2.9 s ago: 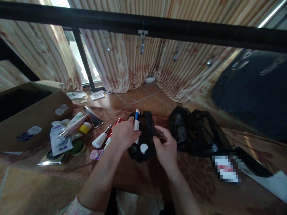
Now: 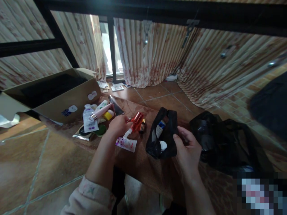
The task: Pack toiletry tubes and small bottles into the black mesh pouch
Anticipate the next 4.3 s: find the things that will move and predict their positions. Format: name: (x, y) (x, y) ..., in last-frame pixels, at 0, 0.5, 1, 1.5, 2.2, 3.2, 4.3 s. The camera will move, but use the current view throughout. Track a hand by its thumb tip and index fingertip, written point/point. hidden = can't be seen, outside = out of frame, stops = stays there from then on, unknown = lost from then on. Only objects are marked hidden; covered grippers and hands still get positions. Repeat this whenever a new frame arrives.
pale pink tube with silver cap: (102, 112) (102, 112) (102, 112) (101, 111) (120, 99) (143, 105) (160, 116)
left hand: (132, 123)/(129, 125) (138, 132)/(135, 125) (128, 114)/(124, 109) (94, 118)/(97, 113) (114, 108)/(117, 108) (147, 109)/(147, 112) (160, 125)/(159, 115)

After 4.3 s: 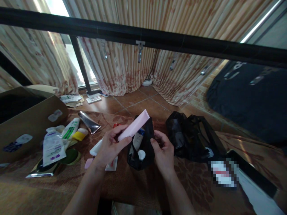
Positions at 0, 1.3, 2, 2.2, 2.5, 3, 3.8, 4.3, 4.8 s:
pale pink tube with silver cap: (134, 127) (151, 140) (145, 141) stops
red tubes with white cap: (117, 127) (117, 127) (117, 127) (117, 127) (117, 127) (117, 127) (116, 133) (115, 131) (96, 126)
left hand: (133, 138)/(132, 127) (134, 141)/(135, 128) (136, 140)/(139, 131) (136, 137)/(136, 130) (129, 131)/(130, 127) (112, 127)/(113, 125) (119, 137)/(117, 127) (118, 138)/(116, 127) (101, 131)/(98, 121)
right hand: (153, 139)/(153, 132) (151, 142)/(151, 141) (151, 139)/(151, 140) (155, 137)/(155, 137) (157, 136)/(158, 136) (157, 137)/(158, 136) (156, 137)/(157, 137) stops

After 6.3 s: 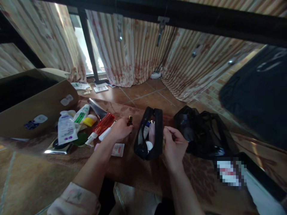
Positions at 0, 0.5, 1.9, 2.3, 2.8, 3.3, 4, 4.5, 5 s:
small amber bottle with gold cap: (130, 121) (130, 117) (128, 120) (128, 121) (128, 121) (129, 124) (130, 128) stops
left hand: (131, 128)/(132, 125) (130, 119)/(129, 118) (132, 117)/(129, 122) stops

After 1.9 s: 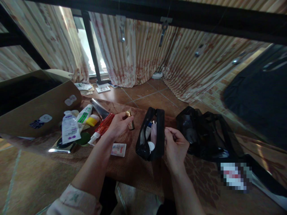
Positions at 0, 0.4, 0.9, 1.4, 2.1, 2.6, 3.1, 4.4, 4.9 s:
small amber bottle with gold cap: (130, 120) (130, 121) (130, 121) (131, 124) (132, 128) (133, 129) (133, 129) (149, 123) (154, 126)

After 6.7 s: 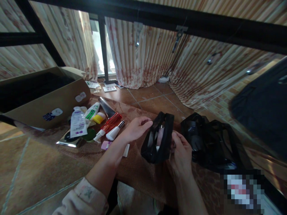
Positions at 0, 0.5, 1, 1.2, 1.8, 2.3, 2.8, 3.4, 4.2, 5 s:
black mesh pouch: (158, 139) (158, 140) (158, 140) (157, 141) (157, 141) (157, 141) (156, 140) (158, 137) (168, 140) (168, 140)
metallic rose-silver tube: (107, 108) (107, 108) (107, 108) (107, 108) (107, 108) (104, 104) (105, 94) (139, 106) (155, 117) (155, 124)
left hand: (153, 123)/(154, 126) (132, 116)/(133, 115) (126, 116)/(126, 115) (121, 115)/(119, 111) (118, 110)/(115, 110) (114, 109)/(114, 111) (112, 101)/(112, 99) (151, 125)/(145, 108) (173, 140)/(167, 132) (161, 124)/(158, 121)
right hand: (172, 132)/(171, 132) (175, 133)/(174, 133) (171, 135)/(173, 134) (170, 135)/(172, 134) (169, 134)/(170, 134) (168, 133)/(168, 133) (168, 132)/(168, 132) (176, 131)/(171, 131) (187, 139)/(181, 135) (180, 136)/(177, 132)

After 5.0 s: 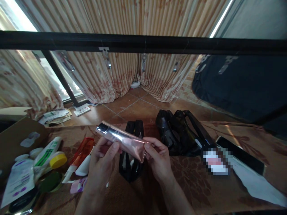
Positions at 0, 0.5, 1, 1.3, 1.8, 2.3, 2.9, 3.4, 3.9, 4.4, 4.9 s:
metallic rose-silver tube: (122, 140) (117, 142) (118, 143) (118, 142) (124, 141) (126, 140) (127, 139) (128, 140) stops
left hand: (119, 144)/(118, 140) (116, 143)/(115, 137) (116, 143)/(114, 141) (116, 142)/(115, 142) (116, 142)/(120, 139) (116, 142)/(120, 139) (106, 138)/(114, 133) (106, 135)/(112, 128) (118, 140)/(114, 130) (122, 141)/(116, 130) (118, 138)/(117, 130)
right hand: (145, 145)/(143, 141) (141, 145)/(140, 142) (141, 146)/(140, 142) (143, 144)/(142, 139) (146, 147)/(145, 133) (148, 146)/(146, 132) (147, 146)/(147, 132) (146, 144)/(149, 132) (147, 142)/(150, 147) (145, 143)/(148, 143) (147, 145)/(149, 144)

